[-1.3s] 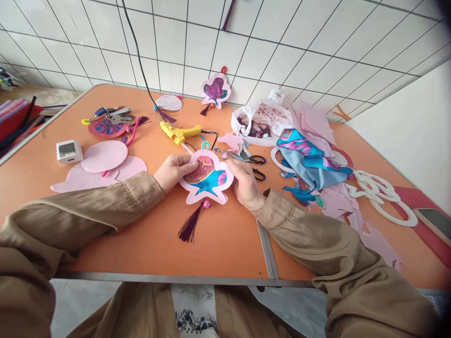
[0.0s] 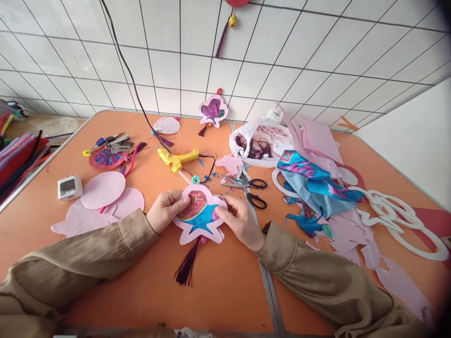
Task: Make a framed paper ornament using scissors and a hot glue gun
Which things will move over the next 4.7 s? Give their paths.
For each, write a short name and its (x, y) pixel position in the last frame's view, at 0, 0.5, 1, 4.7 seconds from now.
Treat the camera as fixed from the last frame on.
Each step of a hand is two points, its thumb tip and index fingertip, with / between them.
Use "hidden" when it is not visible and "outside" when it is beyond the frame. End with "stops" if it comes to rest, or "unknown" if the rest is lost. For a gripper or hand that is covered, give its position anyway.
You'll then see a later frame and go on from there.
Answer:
pink-framed ornament with blue fabric and tassel: (200, 213) (203, 216) (194, 218) (190, 232)
yellow hot glue gun: (175, 161) (175, 161) (175, 161) (246, 113)
left hand: (195, 198)/(190, 211) (200, 202)/(197, 208) (199, 210)/(194, 216) (180, 216)/(170, 215)
right hand: (214, 207)/(223, 215) (217, 203)/(229, 215) (228, 196)/(220, 212) (225, 143)/(223, 132)

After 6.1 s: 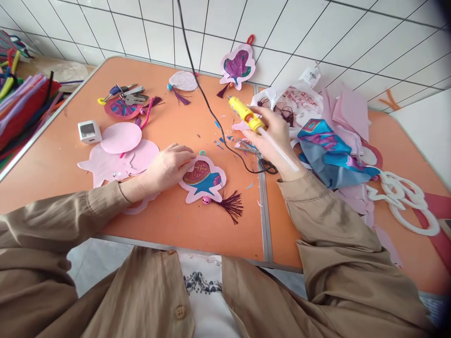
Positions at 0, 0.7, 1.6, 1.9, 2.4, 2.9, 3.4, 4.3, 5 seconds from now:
pink-framed ornament with blue fabric and tassel: (202, 179) (202, 185) (226, 116) (228, 115) (232, 108) (231, 113) (225, 119) (238, 119) (234, 126)
yellow hot glue gun: (248, 116) (224, 138) (242, 135) (253, 133) stops
left hand: (192, 160)/(197, 161) (200, 163)/(192, 165) (221, 79)/(211, 109) (221, 86)/(213, 113) (227, 108)/(225, 116) (224, 90)/(223, 110) (217, 90)/(213, 110) (235, 149)/(236, 144) (229, 122)/(230, 130)
right hand: (246, 128)/(247, 113) (241, 142)/(232, 119) (245, 94)/(264, 124) (252, 90)/(255, 117) (258, 87)/(254, 102) (254, 92)/(264, 123) (250, 97)/(248, 115) (261, 86)/(258, 104) (252, 95)/(249, 110)

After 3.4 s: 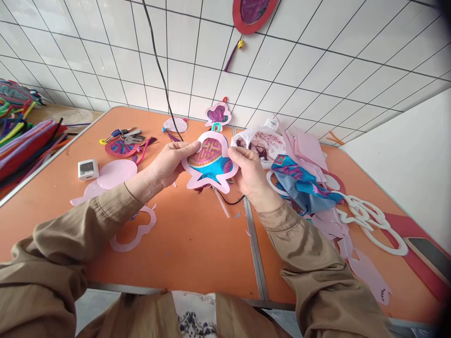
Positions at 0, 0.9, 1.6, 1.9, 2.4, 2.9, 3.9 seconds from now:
pink-framed ornament with blue fabric and tassel: (210, 161) (220, 162) (217, 167) (217, 169) (214, 159) stops
left hand: (202, 142)/(201, 154) (219, 187)/(220, 181) (212, 166)/(214, 170) (209, 150)/(208, 163) (203, 144)/(201, 158) (199, 144)/(200, 157) (205, 151)/(199, 159)
right hand: (226, 147)/(228, 158) (233, 141)/(234, 151) (228, 146)/(228, 155) (225, 148)/(228, 160) (235, 141)/(237, 159) (229, 146)/(236, 162) (228, 145)/(237, 164)

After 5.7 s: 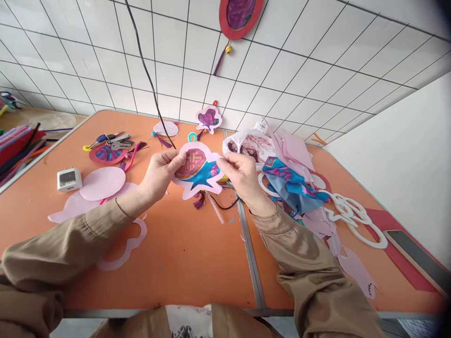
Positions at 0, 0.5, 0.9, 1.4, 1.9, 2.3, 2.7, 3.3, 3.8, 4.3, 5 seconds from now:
pink-framed ornament with blue fabric and tassel: (198, 170) (198, 170) (199, 171) (199, 171) (199, 171) (199, 171) (199, 170) (199, 195) (187, 204) (200, 249) (199, 225)
left hand: (192, 151)/(182, 169) (192, 153)/(184, 170) (192, 152)/(183, 170) (192, 152)/(183, 170) (195, 153)/(180, 169) (195, 152)/(178, 170) (192, 151)/(177, 170) (196, 165)/(178, 191) (188, 186)/(179, 199) (201, 222)/(180, 235) (199, 208)/(192, 217)
right hand: (217, 158)/(230, 174) (216, 157)/(233, 173) (217, 158)/(230, 174) (216, 159)/(226, 174) (217, 159)/(225, 174) (217, 158)/(223, 174) (217, 159)/(221, 167) (228, 182)/(227, 195) (203, 191)/(207, 206) (210, 192)/(203, 205) (202, 201)/(209, 211)

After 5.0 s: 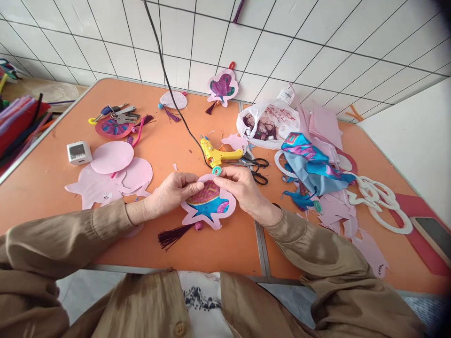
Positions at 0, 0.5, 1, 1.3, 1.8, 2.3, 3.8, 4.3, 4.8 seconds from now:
pink-framed ornament with blue fabric and tassel: (209, 201) (209, 196) (209, 196) (209, 196) (208, 196) (209, 195) (207, 197) (203, 193) (201, 192)
left hand: (209, 184)/(201, 193) (205, 184)/(195, 192) (205, 182)/(193, 192) (206, 181)/(196, 190) (204, 181)/(196, 189) (206, 182)/(202, 186) (207, 181)/(191, 193) (204, 176)/(192, 188) unknown
right hand: (212, 177)/(219, 188) (217, 173)/(222, 183) (217, 174)/(222, 183) (217, 174)/(220, 183) (217, 174)/(219, 182) (215, 174)/(220, 183) (214, 174)/(226, 187) (215, 174)/(218, 179) (216, 182)/(209, 186)

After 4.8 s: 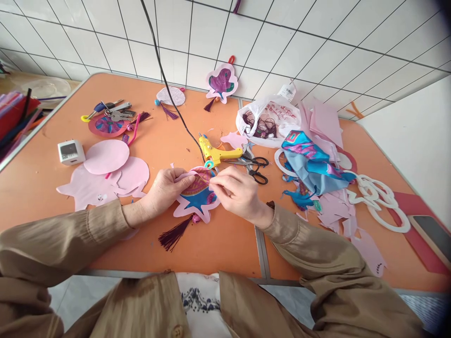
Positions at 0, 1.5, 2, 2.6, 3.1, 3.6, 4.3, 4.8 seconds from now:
pink-framed ornament with blue fabric and tassel: (199, 193) (198, 199) (194, 210) (188, 196) (189, 204) (189, 205) (188, 204) (188, 201)

